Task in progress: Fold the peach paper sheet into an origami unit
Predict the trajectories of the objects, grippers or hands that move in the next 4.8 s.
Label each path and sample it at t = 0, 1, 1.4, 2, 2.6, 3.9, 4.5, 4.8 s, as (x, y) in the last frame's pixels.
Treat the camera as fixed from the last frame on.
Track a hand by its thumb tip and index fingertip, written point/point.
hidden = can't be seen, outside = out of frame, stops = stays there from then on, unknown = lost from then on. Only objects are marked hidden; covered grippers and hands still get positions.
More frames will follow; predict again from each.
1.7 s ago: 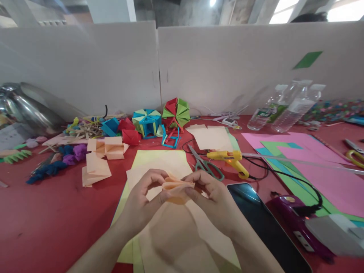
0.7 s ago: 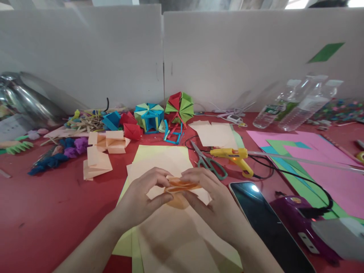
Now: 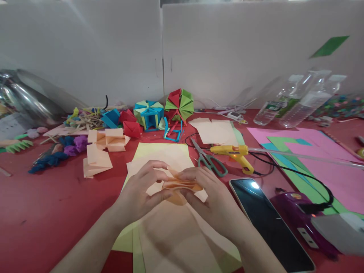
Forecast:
folded peach origami paper: (180, 187) (183, 189) (183, 185) (185, 184) (184, 185) (185, 190) (189, 188) (177, 179)
left hand: (170, 190)/(170, 182) (177, 205)/(175, 201) (171, 184)/(163, 189) (174, 183)/(162, 201) (181, 190)/(174, 196) (177, 187)/(183, 197) (176, 201)/(184, 204) (176, 182)/(179, 178)
right hand: (186, 188)/(179, 180) (190, 183)/(187, 178) (191, 181)/(188, 178) (197, 176)/(196, 172) (193, 177)/(191, 172) (186, 178)/(187, 161) (193, 175)/(194, 160) (182, 182)/(186, 156)

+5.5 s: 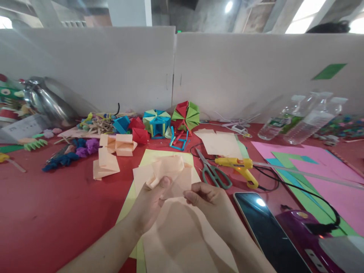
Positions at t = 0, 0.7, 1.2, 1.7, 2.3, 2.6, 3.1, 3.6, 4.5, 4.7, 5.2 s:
folded peach origami paper: (171, 177) (179, 200) (170, 212) (168, 215) (165, 193) (170, 189) (172, 186) (172, 189) (176, 203) (171, 205) (175, 201)
left hand: (170, 176)/(179, 172) (168, 203)/(187, 206) (148, 211)/(172, 187) (155, 246)/(175, 202) (162, 193)/(172, 190) (160, 202)/(176, 182) (164, 199)/(160, 175) (160, 199)/(166, 187) (163, 217)/(173, 206) (147, 211)/(163, 186) (163, 220)/(170, 177)
right hand: (185, 191)/(187, 198) (201, 193)/(183, 185) (176, 220)/(170, 192) (182, 216)/(175, 193) (176, 213)/(172, 188) (178, 192)/(176, 186) (189, 191)/(184, 174) (185, 198)/(180, 179) (183, 193)/(181, 182) (185, 197)/(175, 190) (185, 186)/(186, 175)

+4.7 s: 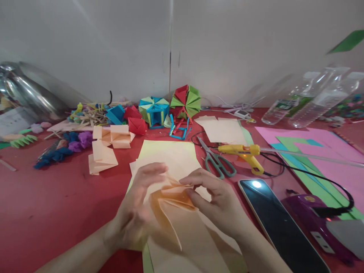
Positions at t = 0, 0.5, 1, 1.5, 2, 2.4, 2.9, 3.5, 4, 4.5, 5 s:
folded peach origami paper: (176, 199) (180, 195) (179, 195) (178, 197) (172, 187) (167, 177) (164, 184) (167, 198) (170, 200) (166, 195) (161, 199)
left hand: (150, 210)/(166, 180) (168, 217)/(173, 169) (178, 199)/(180, 188) (171, 184)/(182, 202) (171, 185)/(180, 198) (167, 180)/(174, 185) (159, 177)/(155, 163) (163, 181)/(159, 184) (158, 209)/(170, 215) (157, 186)/(159, 191) (156, 173)/(153, 177)
right hand: (190, 190)/(180, 183) (190, 178)/(191, 166) (200, 168)/(189, 171) (184, 180)/(184, 173) (186, 181)/(181, 180) (181, 184)/(181, 166) (183, 192)/(180, 188) (185, 186)/(180, 183) (179, 210)/(177, 211) (179, 200)/(182, 199) (171, 196)/(174, 203)

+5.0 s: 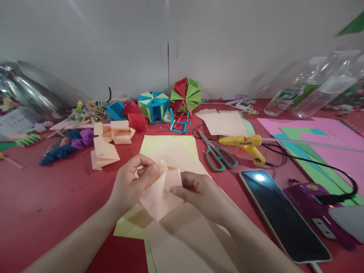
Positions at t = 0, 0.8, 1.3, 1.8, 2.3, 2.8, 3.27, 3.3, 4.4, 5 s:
folded peach origami paper: (163, 190) (179, 166) (176, 169) (179, 180) (181, 175) (179, 182) (177, 173) (177, 173) (169, 177) (175, 185)
left hand: (157, 165)/(154, 169) (170, 174)/(173, 163) (165, 175)/(160, 199) (168, 174)/(164, 206) (170, 173)/(172, 189) (165, 171)/(163, 191) (175, 181)/(179, 187) (175, 182)/(178, 188) (160, 164)/(170, 165) (160, 173)/(154, 184)
right hand: (172, 187)/(175, 193) (185, 166)/(185, 171) (181, 176)/(176, 175) (180, 171)/(179, 172) (183, 168)/(179, 164) (181, 177)/(175, 172) (188, 170)/(189, 153) (189, 169)/(189, 154) (175, 199)/(170, 163) (198, 169)/(185, 169)

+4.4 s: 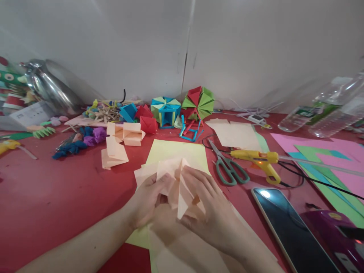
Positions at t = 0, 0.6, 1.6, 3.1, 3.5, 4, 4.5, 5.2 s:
folded peach origami paper: (179, 187) (185, 196) (198, 224) (194, 226) (194, 227) (195, 225) (192, 225) (194, 229)
left hand: (171, 172)/(180, 175) (170, 181)/(162, 191) (186, 229)/(187, 230) (179, 231)/(171, 235) (179, 231)/(171, 233) (170, 229)/(198, 225) (176, 231)/(186, 229) unknown
right hand: (184, 211)/(181, 173) (210, 183)/(197, 181) (222, 232)/(203, 220) (201, 215)/(202, 218) (202, 216)/(202, 218) (208, 208)/(204, 209) (203, 245)/(192, 229) (220, 227)/(220, 218)

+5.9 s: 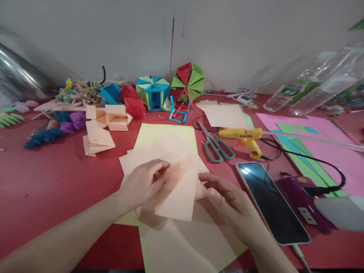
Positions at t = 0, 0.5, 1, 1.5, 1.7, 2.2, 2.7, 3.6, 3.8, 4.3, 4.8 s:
folded peach origami paper: (178, 190) (185, 183) (188, 185) (179, 171) (183, 172) (181, 180) (184, 191) (179, 177) (175, 170) (172, 165) (176, 182)
left hand: (169, 173)/(172, 172) (159, 162)/(171, 157) (177, 179)/(182, 171) (167, 163)/(167, 172) (179, 178)/(179, 164) (183, 185)/(188, 172) (181, 187)/(187, 178) (181, 174)/(187, 174) (174, 168)/(179, 164) (171, 166)/(177, 165) (176, 183)/(178, 172)
right hand: (205, 188)/(199, 176) (205, 183)/(211, 193) (199, 177)/(198, 186) (192, 176)/(195, 154) (191, 174)/(187, 165) (186, 183)/(183, 180) (194, 180)/(195, 186) (198, 171)/(190, 165) (196, 171)/(193, 164) (185, 182)/(188, 183) (191, 198)/(194, 202)

